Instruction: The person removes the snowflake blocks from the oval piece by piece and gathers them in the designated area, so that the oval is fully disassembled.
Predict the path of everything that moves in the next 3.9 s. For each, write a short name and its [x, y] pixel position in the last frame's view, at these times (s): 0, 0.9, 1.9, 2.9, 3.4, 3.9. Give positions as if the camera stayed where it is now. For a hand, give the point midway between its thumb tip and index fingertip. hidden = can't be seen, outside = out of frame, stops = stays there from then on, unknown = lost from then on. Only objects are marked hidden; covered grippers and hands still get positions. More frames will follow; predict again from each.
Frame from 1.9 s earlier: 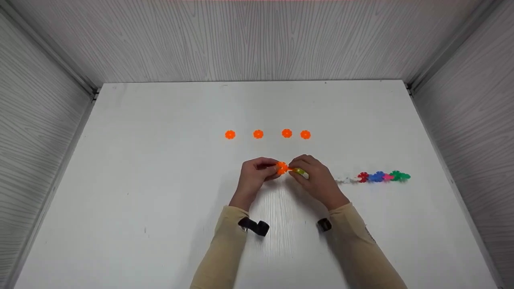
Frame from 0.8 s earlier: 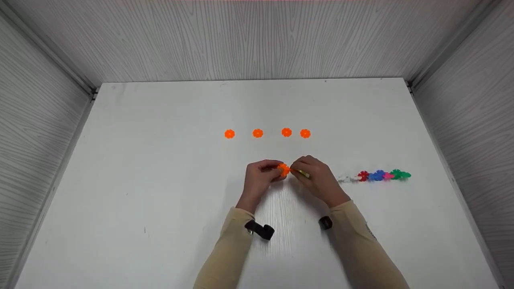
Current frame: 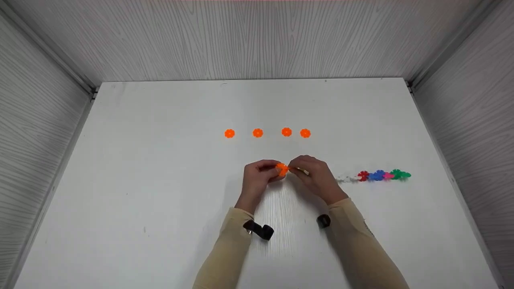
orange snowflake block: [282, 169] [280, 169] [261, 163] [225, 146] stops
left hand: [277, 162] [276, 161] [257, 155] [218, 140] [217, 142] [265, 161]

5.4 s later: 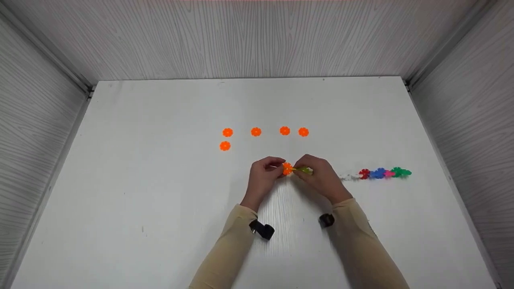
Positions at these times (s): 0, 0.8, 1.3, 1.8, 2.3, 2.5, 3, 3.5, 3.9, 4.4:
orange snowflake block: [287, 169] [289, 170] [287, 171] [284, 170] [283, 169] [283, 167] [285, 166] [267, 154] [254, 147] hidden
left hand: [281, 160] [284, 162] [282, 162] [279, 162] [278, 161] [279, 159] [280, 156] [261, 148] [248, 141] unknown

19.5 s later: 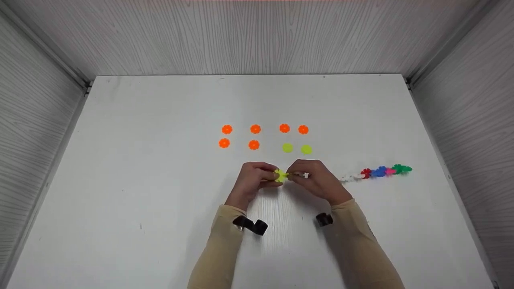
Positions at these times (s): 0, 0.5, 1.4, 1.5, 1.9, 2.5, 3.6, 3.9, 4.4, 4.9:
yellow snowflake block: [280, 175] [254, 170] [221, 163] stops
yellow snowflake block: hidden [298, 166] [300, 168] [300, 168] [300, 170] [297, 169] [286, 174] [287, 173] [286, 173] [283, 171]
left hand: [274, 168] [248, 163] [214, 155] [213, 155] [213, 155] [239, 154] [281, 168] [281, 166] [282, 166] [277, 162]
right hand: [284, 175] [294, 166] [296, 167] [296, 168] [296, 169] [293, 170] [287, 172] stops

